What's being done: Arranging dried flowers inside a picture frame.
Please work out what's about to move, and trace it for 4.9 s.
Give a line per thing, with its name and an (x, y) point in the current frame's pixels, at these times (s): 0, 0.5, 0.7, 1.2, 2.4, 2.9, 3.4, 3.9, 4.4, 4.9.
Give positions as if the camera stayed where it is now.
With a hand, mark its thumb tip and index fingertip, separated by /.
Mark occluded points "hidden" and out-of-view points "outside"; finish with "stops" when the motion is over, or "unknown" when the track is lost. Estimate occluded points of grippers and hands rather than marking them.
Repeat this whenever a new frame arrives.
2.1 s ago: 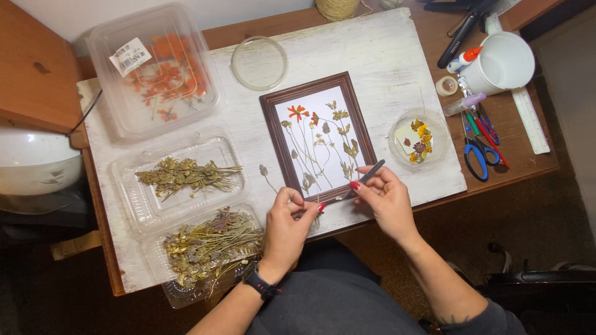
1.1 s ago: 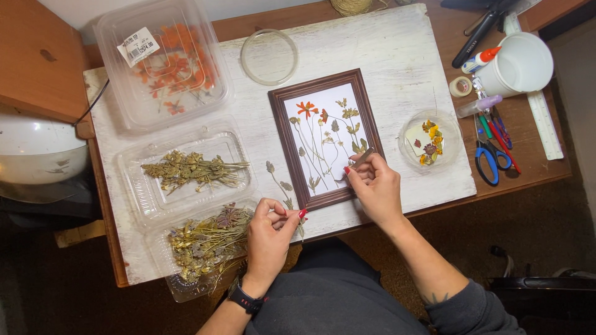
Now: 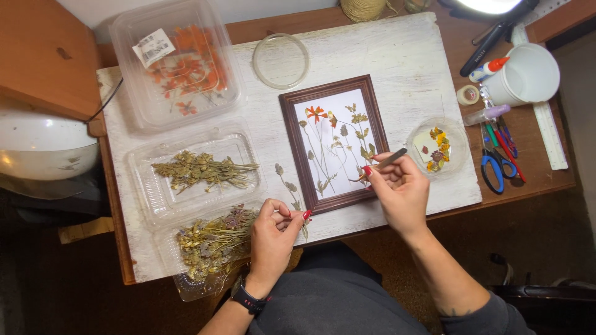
dark curved tweezers: (379, 166) (268, 158) (260, 155) (309, 169) (348, 178) (341, 193) (383, 143) (369, 143) (375, 144) (284, 145)
thin dried sprig with a tiny yellow flower: (339, 151) (236, 171) (230, 171) hidden hidden hidden hidden hidden hidden hidden
branched dried sprig with small pale flowers: (340, 152) (340, 152) (340, 152) (340, 152) (340, 152) (340, 152) (340, 152) (340, 152) (337, 143) (224, 169)
dried stem with gray bud and narrow leaves: (292, 195) (292, 195) (292, 195) (292, 195) (307, 191) (306, 194) (291, 200) (287, 203) (270, 212) (237, 225)
dried stem with gray bud and leafy base: (300, 207) (300, 207) (300, 207) (300, 207) (298, 199) (308, 198) (296, 205) (292, 207) (273, 214) (246, 229)
left hand: (301, 214)/(288, 215) (265, 235)/(251, 239) (259, 238)/(246, 243) (267, 232)/(254, 233) (294, 206)/(285, 194) (307, 204)/(297, 190) (290, 211)/(277, 204) (287, 214)/(272, 208) (269, 222)/(255, 217) (241, 239)/(224, 237)
right hand: (370, 170)/(375, 159) (269, 173)/(270, 165) (262, 169)/(270, 161) (305, 176)/(308, 170) (333, 185)/(337, 173) (328, 194)/(335, 185) (377, 145)/(381, 138) (363, 145)/(367, 140) (368, 145)/(374, 140) (277, 152)/(280, 143)

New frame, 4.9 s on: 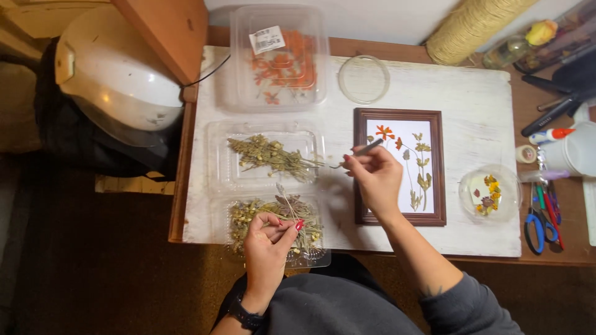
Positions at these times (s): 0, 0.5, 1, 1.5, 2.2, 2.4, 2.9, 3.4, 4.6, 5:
dark curved tweezers: (358, 154) (307, 146) (364, 187) (399, 200) (422, 170) (420, 169) (417, 168) (419, 168) (422, 170) (431, 169)
branched dried sprig with small pale flowers: (298, 160) (278, 163) hidden hidden hidden hidden hidden hidden hidden hidden
dried stem with gray bud and narrow leaves: (293, 214) (279, 214) (322, 211) (365, 209) (394, 178) stops
dried stem with gray bud and leafy base: (297, 221) (283, 223) (325, 213) (364, 216) (338, 210) stops
left hand: (294, 228)/(279, 223) (278, 229)/(265, 226) (320, 215)/(304, 213) (362, 218)/(347, 213) (338, 215)/(325, 214) stops
right hand: (350, 158)/(354, 150) (302, 150)/(308, 145) (358, 195)/(358, 186) (393, 207)/(392, 199) (415, 174)/(416, 169) (414, 172)/(415, 166) (411, 171)/(413, 167) (414, 170)/(415, 166) (416, 172)/(418, 170) (423, 170)/(426, 167)

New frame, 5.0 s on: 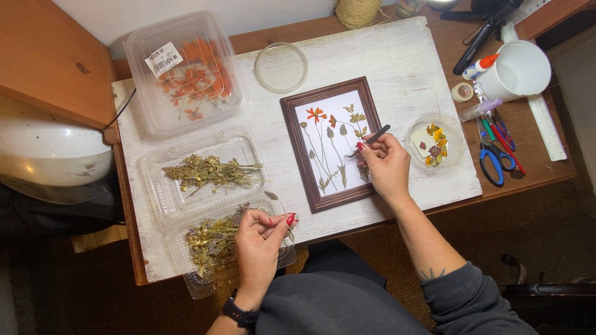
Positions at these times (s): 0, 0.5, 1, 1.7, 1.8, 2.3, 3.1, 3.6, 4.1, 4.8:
dark curved tweezers: (369, 141) (364, 143) (362, 144) (360, 144) (360, 144) (382, 148) (356, 176) (368, 135) (358, 135) (356, 137)
dried stem with gray bud and leafy base: (287, 214) (288, 215) (288, 214) (288, 215) (288, 215) (292, 213) (333, 198) (353, 161) (347, 162) (345, 163)
left hand: (285, 221)/(272, 223) (286, 221)/(274, 224) (287, 222)/(273, 224) (287, 222)/(273, 225) (287, 222)/(274, 224) (289, 220)/(276, 222) (331, 205)/(316, 209) (344, 221)/(337, 203) (351, 228)/(346, 194) (355, 230)/(350, 194)
right hand: (361, 145)/(364, 141) (357, 147)/(360, 142) (354, 147)/(358, 143) (354, 146)/(359, 148) (354, 146)/(358, 146) (376, 150)/(377, 143) (351, 185)/(351, 174) (364, 141)/(362, 134) (355, 143)/(355, 136) (353, 145)/(355, 141)

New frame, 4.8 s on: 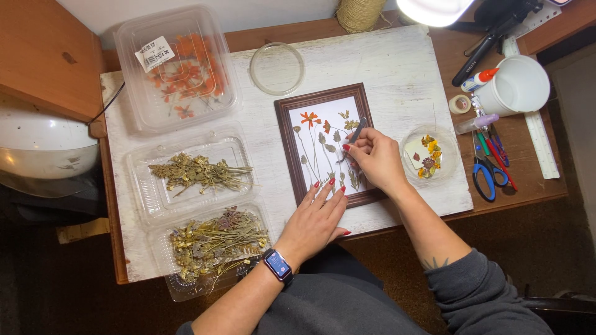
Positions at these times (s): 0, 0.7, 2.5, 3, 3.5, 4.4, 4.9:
dark curved tweezers: (352, 140) (411, 140) (350, 164) (291, 192) (284, 197) (224, 202) (244, 188)
left hand: (346, 232)/(343, 196) (306, 238)/(297, 207) unknown
right hand: (348, 148)/(350, 143) (403, 143)/(404, 136) (340, 171)/(342, 161) (290, 199)/(291, 190) (279, 208)/(282, 199) (222, 209)/(222, 201) (239, 197)/(243, 189)

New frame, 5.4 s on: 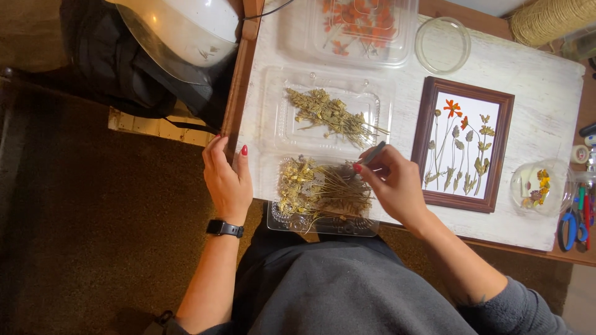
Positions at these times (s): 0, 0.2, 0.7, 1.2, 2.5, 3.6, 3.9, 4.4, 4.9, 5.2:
dark curved tweezers: (367, 160) (362, 163) (390, 155) (393, 149) (401, 158) (421, 137) (402, 143) (401, 100) (309, 118) (354, 93)
long dried stem with purple flower: hidden hidden (351, 158) (356, 153) (383, 165) (400, 152) (387, 155) (392, 121) (325, 136) (335, 122)
left hand: (244, 148)/(225, 136) (244, 149)/(226, 136) (245, 151)/(227, 139) (331, 182)/(329, 169) (305, 184)/(308, 179) (348, 220)/(345, 219) (348, 217)/(347, 213) (308, 212)/(309, 210) (327, 236)/(323, 233) (333, 220)/(332, 218)
right hand: (361, 167)/(365, 163) (356, 172)/(358, 165) (382, 161)/(385, 154) (387, 155)/(391, 148) (396, 161)/(400, 157) (416, 145)/(419, 138) (397, 151)/(396, 142) (398, 108)/(400, 100) (320, 130)/(320, 118) (352, 112)/(357, 107)

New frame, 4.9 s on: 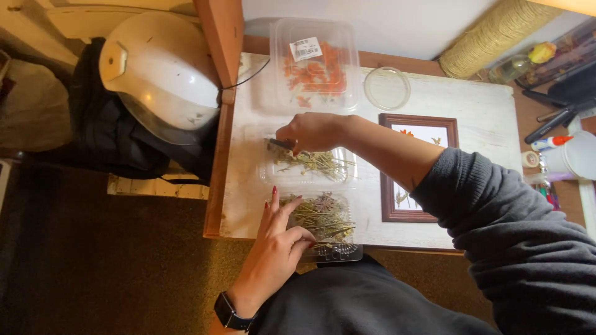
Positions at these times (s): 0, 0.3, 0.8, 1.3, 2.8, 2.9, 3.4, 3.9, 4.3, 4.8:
dark curved tweezers: (282, 144) (315, 117) (430, 229) (454, 245) (440, 220) (438, 223) (500, 213) (496, 159) (449, 209) (463, 210)
long dried stem with purple flower: (298, 156) (303, 142) stops
dried stem with olive bud and folded leaves: hidden hidden (392, 226) (435, 234) (428, 203) (429, 206) (409, 197) (399, 202) (416, 192) (434, 207)
left hand: (312, 244)/(308, 242) (311, 225)/(310, 223) (357, 225)/(364, 214) (430, 229)/(433, 220) (429, 202)/(430, 197) (432, 201)/(433, 198) (410, 200)/(412, 198) (392, 215)/(395, 213) (415, 199)/(419, 200) (428, 210)/(432, 211)
right hand: (293, 153)/(292, 143) (316, 133)/(320, 128) (430, 222)/(424, 224) (438, 250)/(431, 254) (432, 218)/(421, 218) (430, 220)/(422, 223) (509, 204)/(484, 201) (496, 163)/(494, 159) (469, 216)/(466, 209) (468, 213)/(479, 200)

